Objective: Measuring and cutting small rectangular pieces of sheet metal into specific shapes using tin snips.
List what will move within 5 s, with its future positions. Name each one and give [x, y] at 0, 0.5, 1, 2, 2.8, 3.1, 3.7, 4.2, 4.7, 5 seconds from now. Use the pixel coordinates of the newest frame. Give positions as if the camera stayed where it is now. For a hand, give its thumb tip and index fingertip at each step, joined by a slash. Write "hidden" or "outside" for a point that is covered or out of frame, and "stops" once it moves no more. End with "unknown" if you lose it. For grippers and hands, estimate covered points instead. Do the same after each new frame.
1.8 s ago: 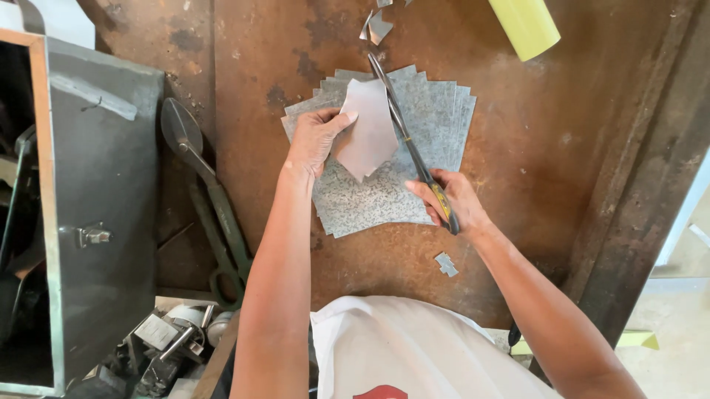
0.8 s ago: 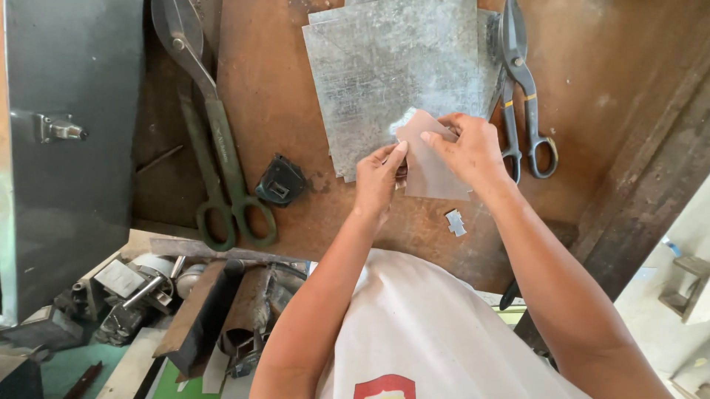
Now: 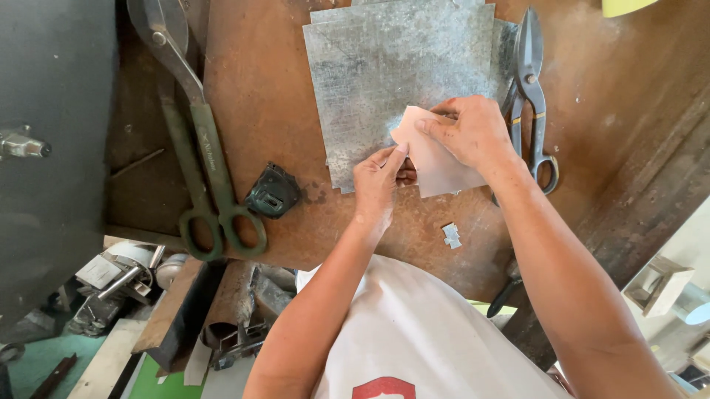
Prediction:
gray tin snips with yellow bands: [530, 102] [530, 102] [530, 102] [530, 102] [513, 140] [454, 158] [453, 141] [449, 141] [453, 134] [457, 148]
small shaped sheet metal piece: [439, 156] [435, 154] [430, 156] [426, 157] [402, 134] [393, 108] [395, 103] [397, 103] [399, 105] [393, 117]
left hand: [403, 145]/[411, 150] [401, 145]/[409, 149] [397, 143]/[406, 146] [392, 141]/[398, 144] [395, 99]/[391, 97] [395, 70]/[386, 67] [405, 65]/[396, 60] [406, 63]/[399, 58] [406, 69]/[401, 68] [394, 84]/[388, 78]
right hand: [421, 124]/[438, 111] [418, 124]/[434, 111] [418, 121]/[431, 111] [413, 125]/[425, 116] [493, 203]/[497, 182] [466, 208]/[445, 204] [456, 193]/[429, 180] [439, 203]/[430, 187] [436, 184]/[433, 183] [441, 197]/[449, 186]

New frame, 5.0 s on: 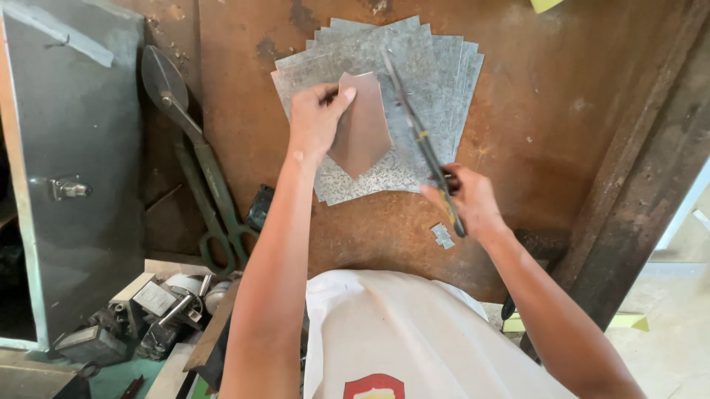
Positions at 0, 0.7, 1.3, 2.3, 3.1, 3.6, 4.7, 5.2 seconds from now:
gray tin snips with yellow bands: [425, 141] [512, 107] stops
small shaped sheet metal piece: [362, 125] [410, 175] [423, 152] [417, 149] [417, 155] [419, 156] [421, 148] [393, 156]
left hand: [354, 96]/[350, 92] [392, 175]/[385, 162] [394, 151]/[404, 146] [386, 146]/[399, 143] [380, 147]/[393, 148] [381, 148]/[394, 146] [380, 144]/[393, 141] [376, 145]/[391, 139]
right hand: [423, 190]/[431, 179] [432, 190]/[427, 173] [439, 132]/[446, 105] [426, 129]/[434, 101] [422, 130]/[421, 131] [423, 131]/[423, 133] [437, 110]/[432, 102] [406, 153]/[393, 151]

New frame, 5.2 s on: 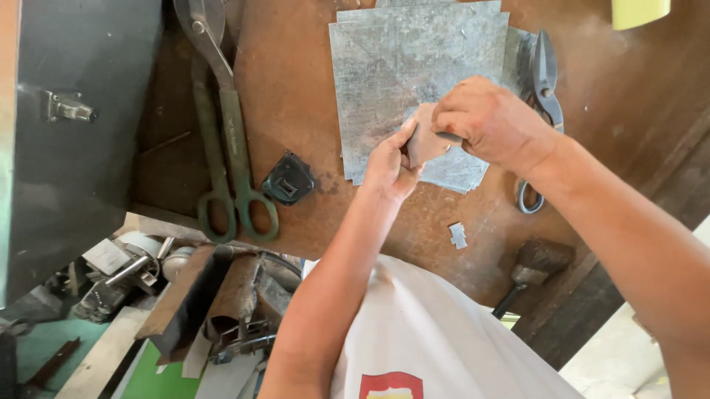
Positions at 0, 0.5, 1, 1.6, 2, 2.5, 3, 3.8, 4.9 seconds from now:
small shaped sheet metal piece: [428, 135] [410, 124] [413, 104] [404, 113] [403, 100] [443, 80] [463, 93] [468, 102] [479, 128]
left hand: [407, 121]/[423, 119] [411, 131]/[407, 124] [405, 115]/[399, 115] [405, 117]/[398, 111] [399, 109]/[397, 103] [411, 84]/[414, 79] [420, 63]/[420, 63] [454, 121]/[464, 119] [455, 123]/[462, 127]
right hand: [450, 133]/[440, 126] [428, 110]/[434, 109] [436, 95]/[442, 97] [423, 99]/[426, 100] [431, 94]/[435, 93] [455, 93]/[469, 90] [470, 103]/[481, 102] [468, 89]/[514, 40] [464, 94]/[485, 89]

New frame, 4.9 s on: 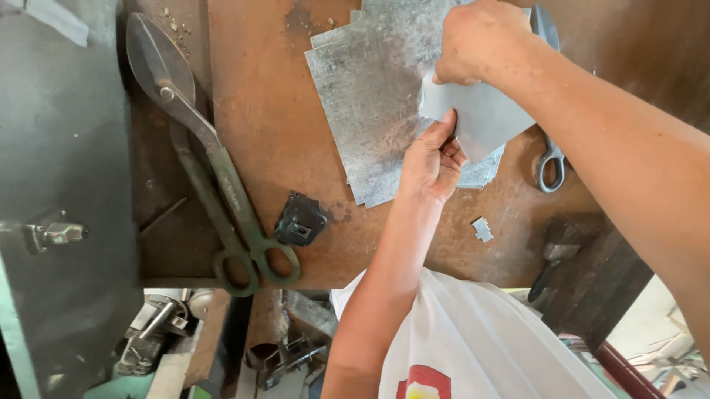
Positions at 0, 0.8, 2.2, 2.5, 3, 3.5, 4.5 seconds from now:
small shaped sheet metal piece: [475, 112] [477, 134] [485, 136] [484, 136] [480, 138] [491, 133] [436, 114]
left hand: [446, 113]/[456, 115] [463, 111]/[458, 115] [483, 83]/[472, 101] [481, 84]/[471, 100] [476, 90]/[464, 106] [475, 91]/[470, 109] [462, 69]/[455, 69]
right hand: [448, 79]/[471, 66] [496, 102]/[492, 106] [510, 101]/[494, 114] [510, 100]/[494, 113] [506, 104]/[493, 117] [512, 90]/[500, 102] [459, 117]/[447, 113]

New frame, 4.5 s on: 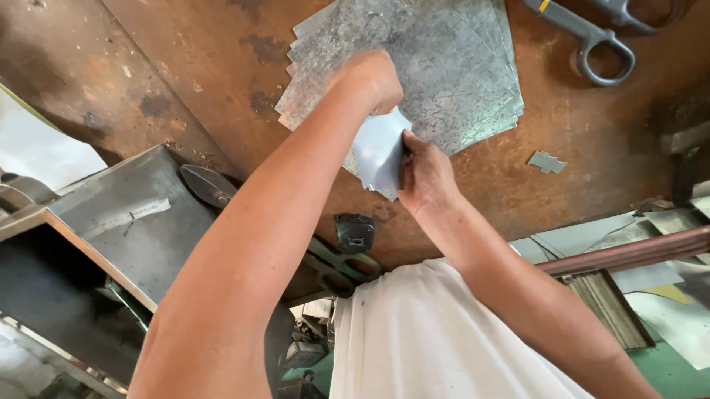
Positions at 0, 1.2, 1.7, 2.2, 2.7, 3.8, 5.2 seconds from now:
small shaped sheet metal piece: [379, 149] [454, 169] [463, 170] [523, 223] [548, 209] [498, 92] [413, 124]
thin bunch of square galvanized sheets: [399, 86] [399, 86] [347, 109] [390, 151] [460, 187] [464, 176] [464, 176]
left hand: [372, 100]/[375, 93] [326, 154]/[327, 157] [306, 178]/[317, 180] [345, 221]/[356, 212] [406, 240]/[400, 243] [277, 153]/[282, 151] [380, 143]/[398, 139]
right hand: [408, 131]/[397, 133] [465, 131]/[469, 132] [472, 131]/[472, 125] [513, 194]/[523, 190] [540, 177]/[546, 171] [532, 59]/[511, 54] [376, 93]/[389, 90]

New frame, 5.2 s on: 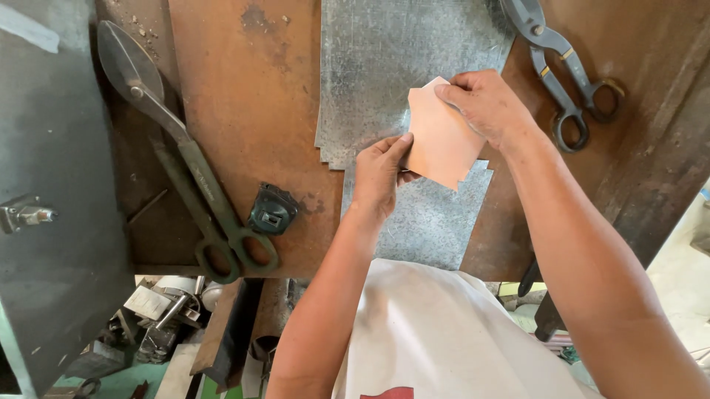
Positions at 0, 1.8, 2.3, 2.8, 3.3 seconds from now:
small shaped sheet metal piece: [444, 135] [410, 56] [449, 71] [473, 121] [427, 144]
left hand: [405, 135]/[415, 143] [397, 70]/[425, 60] [400, 83]/[422, 82] [427, 95]/[432, 105] [439, 103]/[431, 112]

